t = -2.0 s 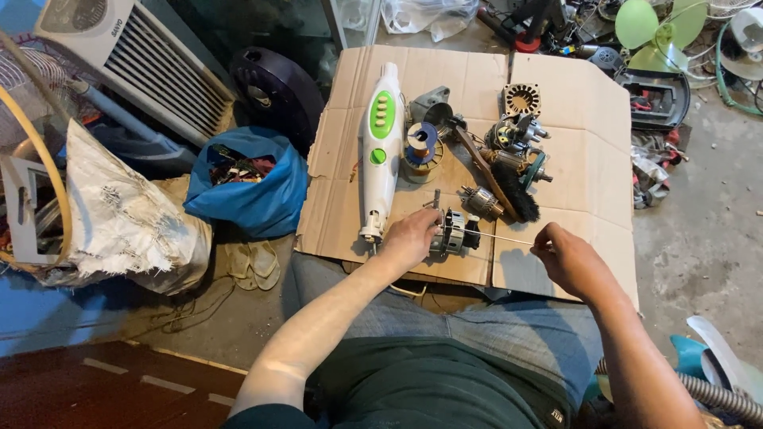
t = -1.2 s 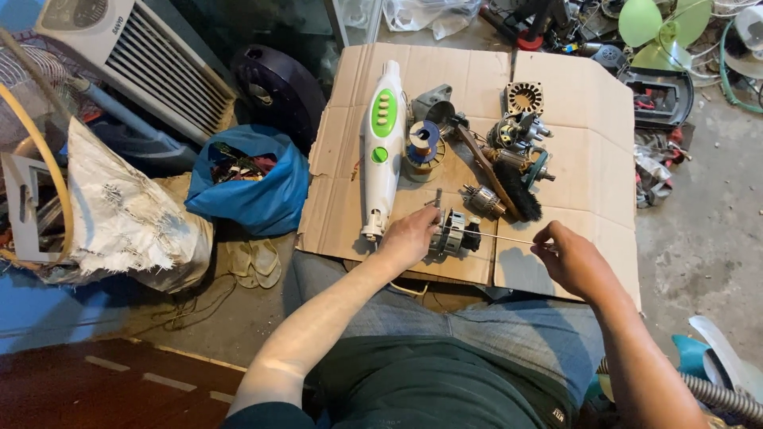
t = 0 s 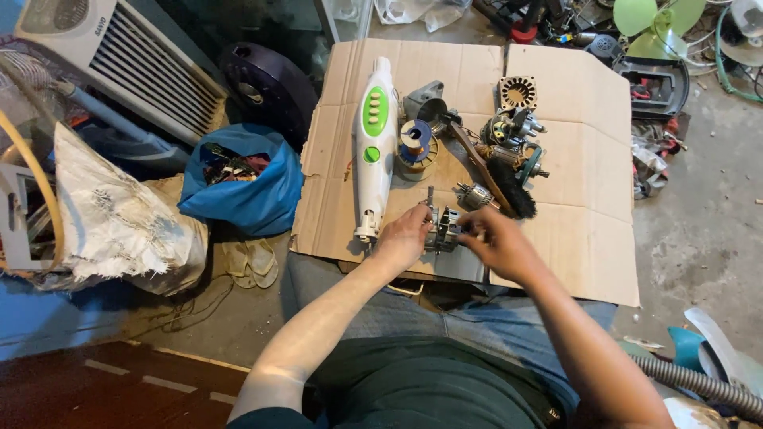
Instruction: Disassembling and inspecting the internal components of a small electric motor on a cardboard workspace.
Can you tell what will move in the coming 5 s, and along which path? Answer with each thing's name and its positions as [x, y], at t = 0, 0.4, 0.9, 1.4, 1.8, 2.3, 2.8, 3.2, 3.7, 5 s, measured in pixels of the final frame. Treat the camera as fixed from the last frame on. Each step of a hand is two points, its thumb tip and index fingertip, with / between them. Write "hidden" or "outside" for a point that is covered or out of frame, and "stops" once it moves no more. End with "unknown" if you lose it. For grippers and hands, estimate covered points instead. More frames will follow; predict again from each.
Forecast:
long thin screwdriver: [459, 234] [446, 224] [431, 212] [436, 202] [437, 202] [443, 201] [443, 191] [479, 184] [480, 184] [472, 174]
round metal motor end cover: [432, 229] [431, 225] [430, 217] [433, 203] [437, 203] [437, 203] [431, 218] [417, 219] [406, 205] [410, 197]
motor housing with black gearbox: [451, 230] [446, 230] [444, 225] [447, 220] [449, 221] [449, 217] [457, 222] [480, 213] [486, 211] [477, 216]
left hand: [430, 227]/[428, 220] [432, 224]/[429, 219] [432, 220]/[429, 213] [434, 212]/[427, 209] [430, 216]/[426, 209] [446, 230]/[427, 200] [430, 213]/[418, 229] [403, 213]/[395, 238] [392, 195]/[388, 212] [466, 233]/[477, 195]
right hand: [459, 242]/[471, 228] [446, 229]/[453, 220] [448, 223]/[448, 215] [453, 216]/[457, 214] [452, 216]/[457, 215] [453, 215]/[458, 214] [467, 213]/[476, 216] [493, 207]/[500, 208] [500, 206]/[506, 212] [480, 202]/[486, 205]

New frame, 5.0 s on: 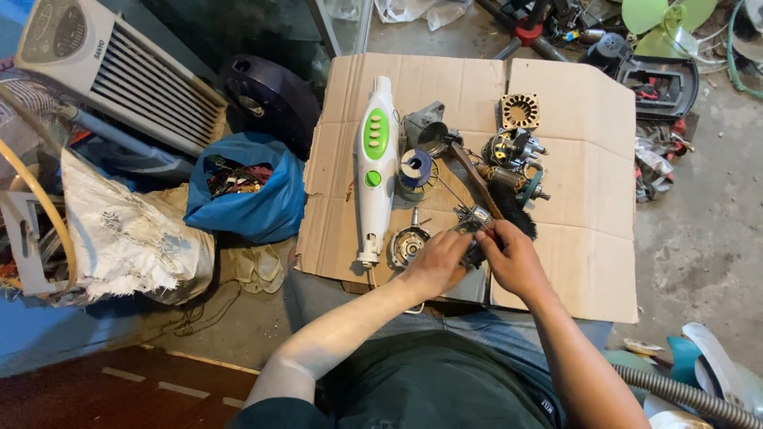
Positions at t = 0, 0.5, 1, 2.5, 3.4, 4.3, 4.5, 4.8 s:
long thin screwdriver: [469, 210] [465, 211] [465, 218] [459, 236] [461, 232] [513, 224] [510, 219] [509, 225]
motor housing with black gearbox: [473, 253] [472, 255] [468, 253] [460, 250] [458, 249] [475, 251] [477, 250] [485, 250]
left hand: [463, 267]/[473, 233] [470, 272]/[475, 231] [472, 272]/[470, 224] [469, 228]/[450, 217] [469, 239]/[462, 232] [482, 284]/[472, 222] [490, 281]/[474, 220] [490, 278]/[487, 242]
right hand: [477, 239]/[482, 241] [479, 242]/[483, 246] [483, 250]/[479, 238] [475, 248]/[476, 245] [475, 244]/[467, 230] [518, 243]/[509, 239] [520, 239]/[499, 244] [507, 251]/[501, 245]

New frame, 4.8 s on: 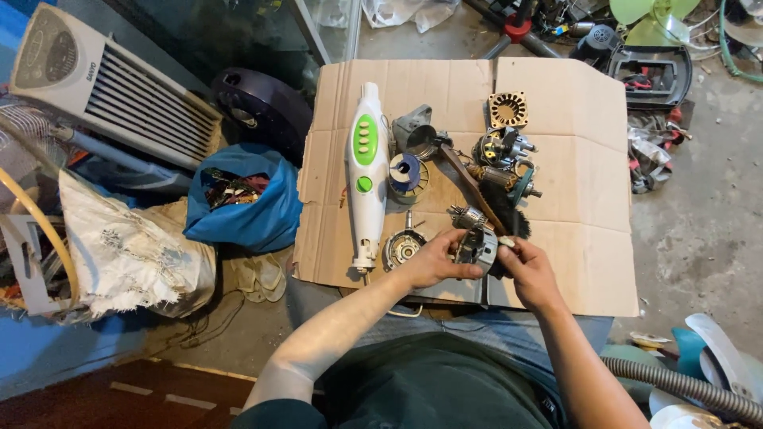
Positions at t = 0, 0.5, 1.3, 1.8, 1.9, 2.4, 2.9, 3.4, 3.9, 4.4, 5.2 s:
long thin screwdriver: [501, 224] [543, 214] [557, 215] [478, 213] [465, 223] [436, 235] stops
motor housing with black gearbox: [479, 249] [521, 237] [549, 243] stops
wooden brush with black bristles: [482, 195] [482, 195] [482, 195] [482, 195] [482, 195] [482, 195] [482, 195] [476, 197] [497, 202] [523, 238] [484, 246]
left hand: [485, 277]/[481, 241] [435, 239]/[445, 226] [395, 248]/[400, 245] [397, 251]/[401, 241] [396, 251]/[401, 241] [398, 251]/[401, 246] [405, 253]/[405, 245] [407, 259]/[411, 251] [417, 262]/[419, 253] [435, 240]/[439, 232] [439, 259]/[441, 244]
right hand: [502, 249]/[495, 243] [515, 252]/[537, 245] [544, 238]/[574, 251] [513, 247]/[509, 235] [493, 256]/[488, 246] [454, 251]/[455, 240] [472, 254]/[479, 241] [504, 239]/[513, 218] [501, 228]/[531, 209] [534, 249]/[566, 219] [502, 248]/[496, 221]

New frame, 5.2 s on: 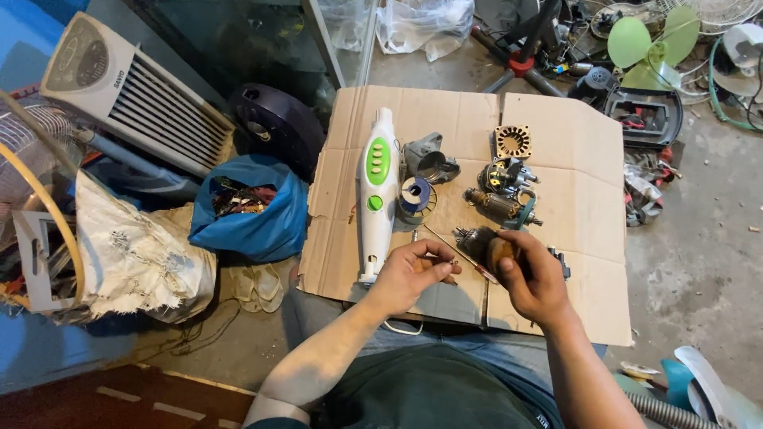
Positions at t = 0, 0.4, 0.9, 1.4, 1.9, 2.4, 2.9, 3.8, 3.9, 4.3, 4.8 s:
wooden brush with black bristles: [501, 253] [481, 254] [501, 244] [498, 230] [506, 238] stops
small dark screw: [449, 270] [449, 270] [449, 270] [449, 270] [449, 270] [454, 270] [454, 253] stops
left hand: [449, 268]/[450, 254] [447, 263]/[447, 248] [442, 265]/[446, 257] [435, 269]/[442, 265] [412, 268]/[416, 259] [424, 261]/[423, 251] [442, 266]/[438, 252] [445, 264]/[441, 254] [446, 263]/[440, 255] [443, 262]/[442, 256] [449, 269]/[442, 253]
right hand: [512, 259]/[506, 234] [481, 264]/[479, 236] [482, 251]/[495, 222] [476, 221]/[478, 199] [468, 246]/[477, 246] [460, 282]/[460, 278] [460, 267]/[461, 269] [459, 267]/[460, 263] [459, 267]/[460, 263] [463, 266]/[456, 261] [458, 265]/[462, 268]

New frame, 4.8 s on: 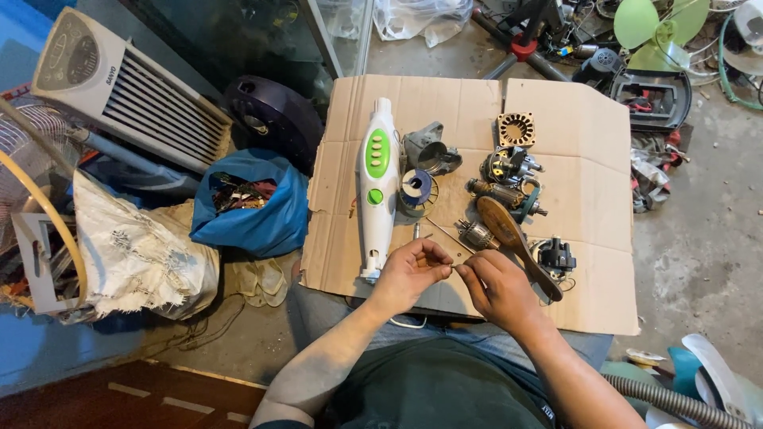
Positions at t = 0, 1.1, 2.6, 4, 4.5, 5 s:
round metal motor end cover: [412, 257] [412, 257] [412, 257] [420, 259] [435, 262] [454, 292]
wooden brush with black bristles: [513, 240] [513, 240] [513, 240] [508, 230] [516, 222] [527, 239]
left hand: [451, 270]/[444, 253] [451, 269]/[447, 259] [444, 267]/[448, 264] [420, 297]/[423, 234] [417, 273]/[437, 234] [418, 264]/[459, 258]
right hand: [461, 268]/[465, 270] [458, 272]/[457, 270] [456, 279]/[451, 273] [503, 256]/[523, 227] [515, 246]/[533, 221] [528, 253]/[541, 235]

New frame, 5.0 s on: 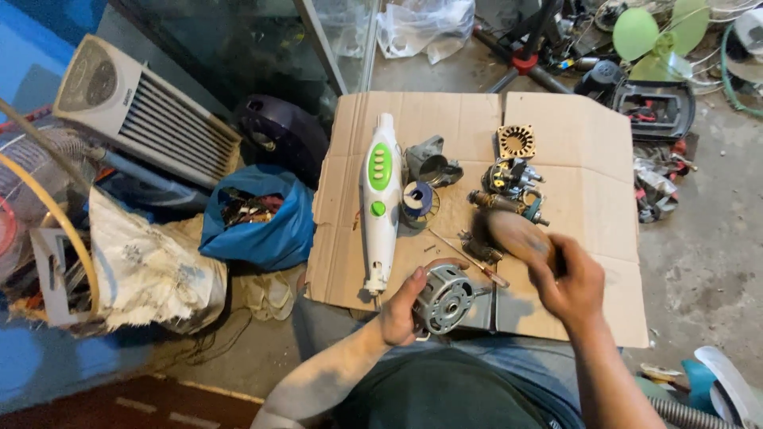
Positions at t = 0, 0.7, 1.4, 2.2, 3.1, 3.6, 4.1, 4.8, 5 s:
round metal motor end cover: [444, 298] [435, 293] [432, 291] [447, 281] [442, 284] [423, 262] [428, 265] [429, 276] [421, 268]
wooden brush with black bristles: [531, 245] [506, 273] [487, 287] [531, 251] [509, 281] [492, 281] [517, 274] [490, 279] [496, 293]
left hand: [420, 271]/[461, 264] [420, 261]/[454, 259] [420, 253]/[454, 255] [417, 257]/[443, 245] [425, 260]/[452, 255] [413, 262]/[426, 229] [411, 253]/[427, 231] [407, 247]/[442, 259] [397, 251]/[426, 234]
right hand: [532, 260]/[545, 241] [500, 299]/[509, 267] [474, 305]/[490, 293] [486, 284]/[488, 272] [499, 289]/[523, 267] [478, 286]/[507, 294] [500, 281]/[527, 264] [471, 284]/[496, 270] [479, 301]/[508, 291]

